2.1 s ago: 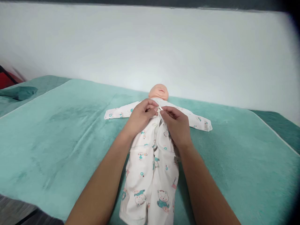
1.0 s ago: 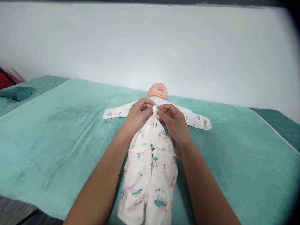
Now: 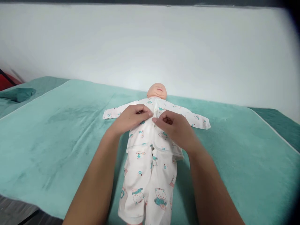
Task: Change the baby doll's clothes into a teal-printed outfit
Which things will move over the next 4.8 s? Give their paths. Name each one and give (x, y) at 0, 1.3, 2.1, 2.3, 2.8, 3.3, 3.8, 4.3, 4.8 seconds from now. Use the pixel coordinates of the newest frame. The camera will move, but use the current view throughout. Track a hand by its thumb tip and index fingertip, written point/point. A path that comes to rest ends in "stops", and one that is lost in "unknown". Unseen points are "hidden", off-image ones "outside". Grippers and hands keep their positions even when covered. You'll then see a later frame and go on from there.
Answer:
left hand: (152, 113)/(151, 118) (157, 122)/(153, 123) (158, 123)/(152, 122) (156, 123)/(152, 121) (155, 122)/(151, 121) (145, 107)/(143, 107) (142, 106)/(140, 107) (130, 111)/(135, 104) (123, 116)/(123, 105)
right hand: (154, 119)/(163, 127) (157, 117)/(159, 126) (154, 127)/(157, 123) (154, 127)/(156, 122) (157, 121)/(157, 121) (149, 141)/(148, 142) (152, 142)/(149, 150) (177, 113)/(177, 105) (186, 117)/(186, 111)

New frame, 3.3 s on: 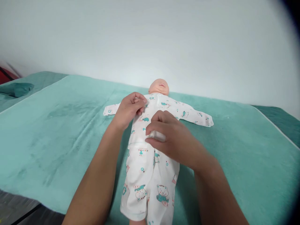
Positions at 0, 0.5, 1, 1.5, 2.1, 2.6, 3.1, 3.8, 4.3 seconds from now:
white teal-printed baby pants: (151, 181) (151, 181) (151, 181) (151, 181) (151, 181) (150, 178) (152, 189) (152, 186) (153, 189)
left hand: (147, 103)/(145, 103) (143, 102)/(141, 103) (130, 107)/(136, 100) (123, 113)/(123, 102) (106, 118)/(107, 109) (98, 117)/(103, 113) stops
right hand: (151, 138)/(150, 139) (154, 139)/(152, 147) (180, 109)/(180, 101) (188, 114)/(188, 108) (183, 168)/(181, 156) outside outside outside outside

